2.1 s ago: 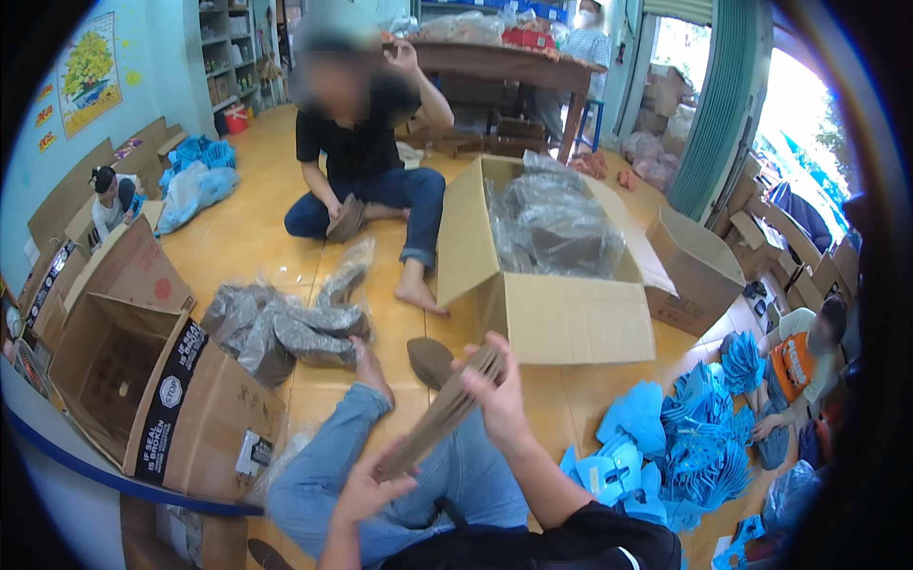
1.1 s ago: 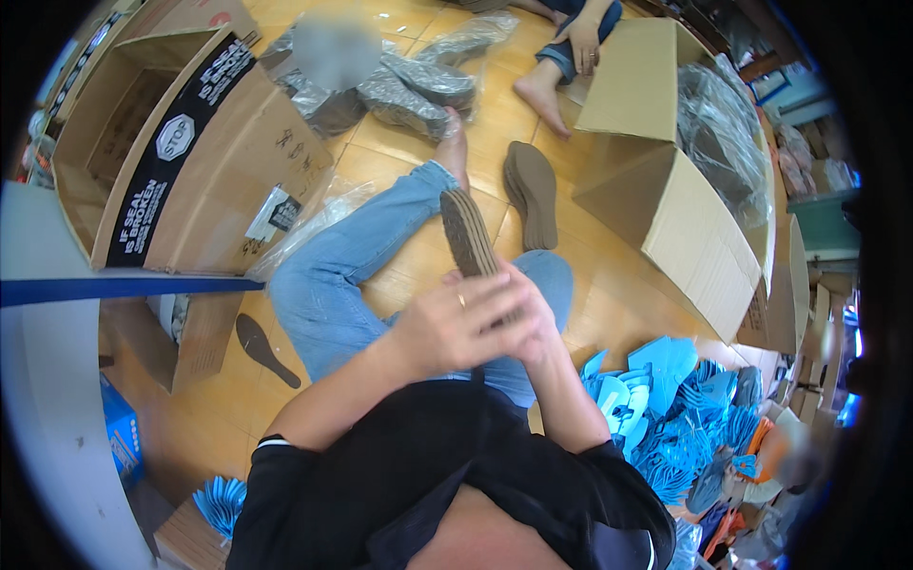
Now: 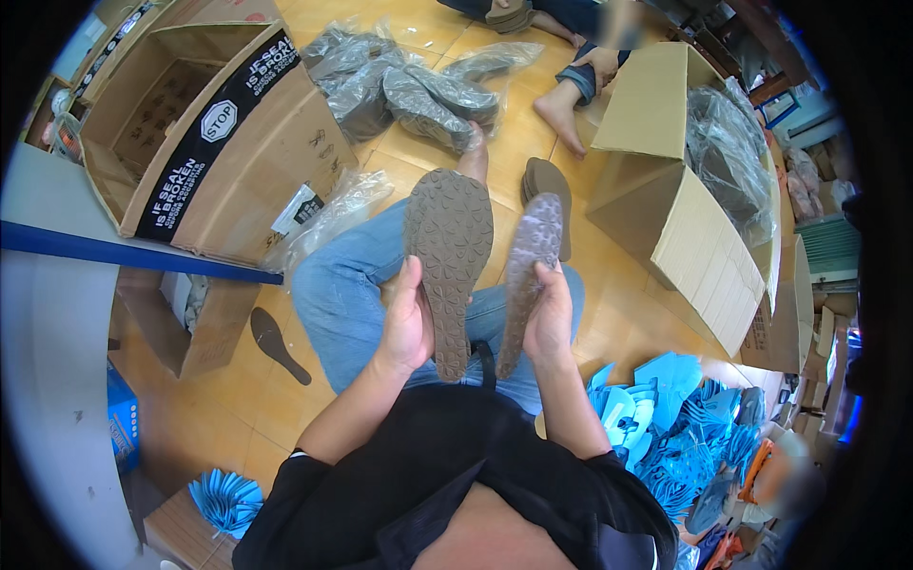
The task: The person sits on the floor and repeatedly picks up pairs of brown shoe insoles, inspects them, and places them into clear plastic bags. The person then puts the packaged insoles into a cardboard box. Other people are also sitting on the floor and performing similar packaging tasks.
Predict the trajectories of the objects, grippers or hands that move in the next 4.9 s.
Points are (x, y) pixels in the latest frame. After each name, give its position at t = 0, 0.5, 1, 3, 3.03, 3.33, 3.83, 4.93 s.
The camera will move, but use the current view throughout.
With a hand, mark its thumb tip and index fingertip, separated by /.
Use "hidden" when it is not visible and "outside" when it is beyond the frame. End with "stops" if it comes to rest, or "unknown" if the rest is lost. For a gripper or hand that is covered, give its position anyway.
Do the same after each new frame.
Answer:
small stack of brown insoles: (454, 271) (473, 266) (457, 286) hidden hidden hidden hidden (565, 309)
clear plastic bag of brown insoles: (733, 174) (733, 174) (733, 174) (764, 175) (771, 173) (784, 172) (540, 219) (543, 239)
left hand: (423, 260)/(446, 238) (401, 245)/(431, 227) (443, 267)/(432, 230) (460, 261)/(460, 254) (461, 261)/(462, 253) (537, 266)/(552, 264) (374, 171)/(455, 123) (437, 190)/(473, 176)
right hand: (534, 265)/(525, 242) (536, 264)/(502, 251) (481, 268)/(473, 243) (823, 160)/(813, 162) (832, 148)/(823, 153) unknown

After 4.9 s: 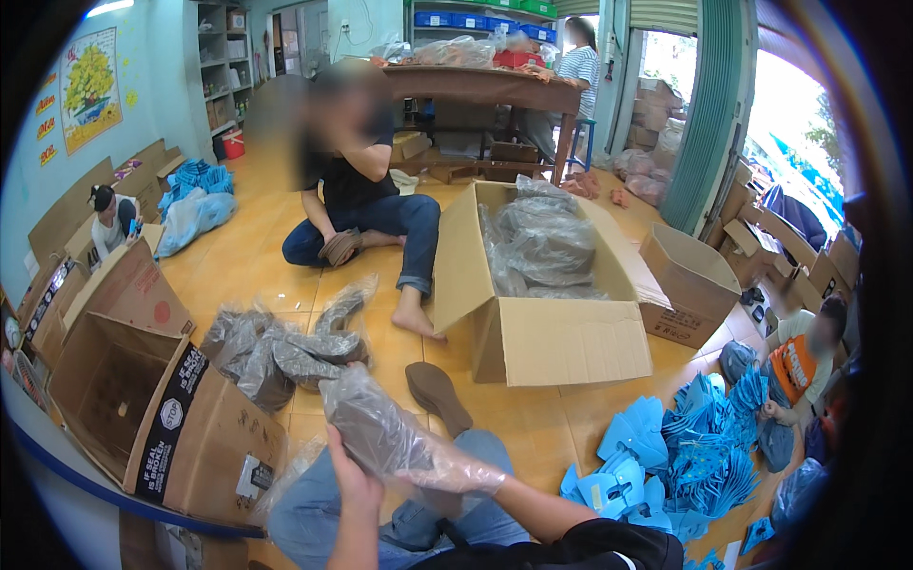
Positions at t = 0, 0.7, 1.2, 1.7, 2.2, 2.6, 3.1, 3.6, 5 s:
small stack of brown insoles: (414, 463) (436, 502) (387, 477) (371, 504) (371, 504) (371, 504) hidden hidden hidden
clear plastic bag of brown insoles: (385, 432) (411, 479) (390, 456) (393, 438) stops
clear plastic bag: (290, 473) (290, 473) (290, 473) (298, 471) (379, 439) (378, 448) (366, 459) (364, 481) (362, 485)
thick stack of brown insoles: (438, 396) (438, 396) (438, 396) (438, 396) (438, 396) (438, 396) (438, 396) (438, 396) (401, 421)
left hand: (329, 430)/(352, 410) (383, 468)/(379, 457) (403, 474)/(381, 456) (296, 466)/(289, 460) (342, 469)/(345, 465) (339, 476)/(334, 469) (342, 485)/(339, 478) (338, 491)/(333, 477) (321, 497)/(321, 485)
right hand: (403, 479)/(401, 412) (460, 508)/(442, 469) (383, 479)/(384, 477) (436, 469)/(433, 467) (416, 395)/(392, 409) (418, 419)/(410, 421) (393, 436)/(391, 438) (413, 480)/(410, 475) (393, 422)/(417, 392)

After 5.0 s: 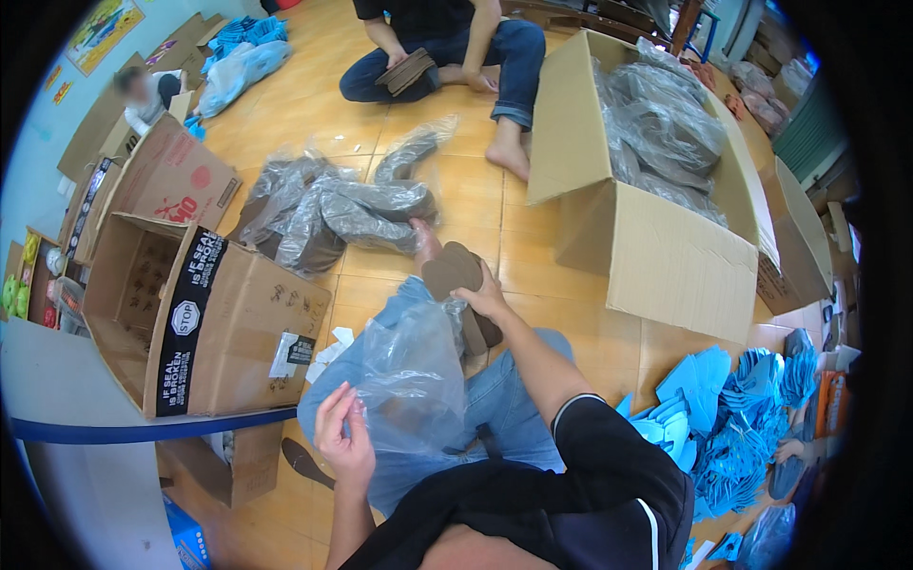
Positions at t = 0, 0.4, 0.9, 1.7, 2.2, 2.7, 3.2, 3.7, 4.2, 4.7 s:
clear plastic bag: (407, 373) (401, 392) (417, 384) (412, 390) (475, 365) (387, 355) (406, 357) (471, 378) (426, 384) (376, 381)
thick stack of brown insoles: (464, 292) (564, 272) (596, 341) (594, 324) (627, 400) (530, 417) (489, 421) (470, 363) (407, 375) (372, 382)
left hand: (353, 406)/(354, 392) (341, 415)/(338, 401) (354, 409)/(356, 396) (359, 414)/(366, 398) (441, 400)/(453, 331) (441, 412)/(472, 364) (435, 425)/(469, 384) (465, 486)/(501, 475) (376, 379)/(406, 348) (333, 380)/(361, 351)
right hand: (454, 295)/(487, 261) (560, 287)/(581, 231) (580, 345)/(625, 331) (579, 316)/(624, 303) (638, 443)/(634, 367) (526, 425)/(527, 374) (504, 393)/(471, 414) (498, 337)/(467, 340) (396, 399)/(419, 329) (490, 369)/(494, 344)

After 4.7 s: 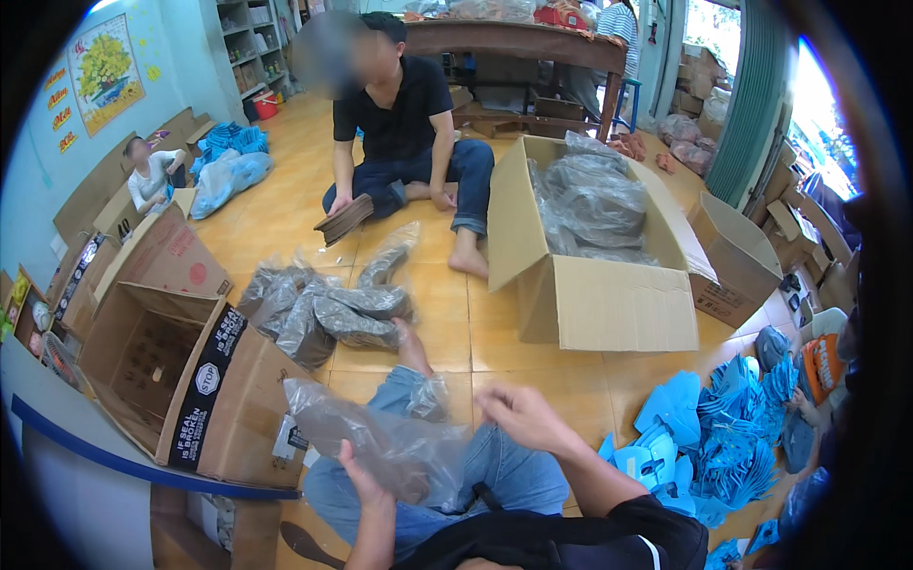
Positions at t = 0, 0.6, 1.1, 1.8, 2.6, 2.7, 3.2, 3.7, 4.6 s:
clear plastic bag of brown insoles: (425, 402) (425, 402) (425, 402) (425, 402) (425, 402) (425, 402) (425, 402) (425, 402) (429, 433)
clear plastic bag: (378, 445) (393, 434) (520, 279) (630, 146) (611, 223) (611, 224) (614, 213) (613, 224) (592, 227)
thick stack of brown insoles: (374, 447) (392, 437) (523, 284) (631, 133) (609, 225) (609, 226) (612, 216) (613, 226) (591, 231)
left hand: (341, 443)/(363, 421) (387, 455)/(398, 419) (490, 408)/(460, 365) (472, 406)/(465, 390) (461, 410)/(457, 397) (460, 411)/(455, 398) (454, 415)/(448, 404) (454, 418)/(447, 407) (418, 454)/(390, 451)
right hand: (476, 410)/(477, 396) (406, 463)/(418, 396) (542, 340)/(572, 254) (632, 146)/(659, 111) (607, 252)/(596, 214) (607, 252)/(596, 215) (607, 223)/(616, 192) (602, 241)/(612, 254) (577, 298)/(569, 283)

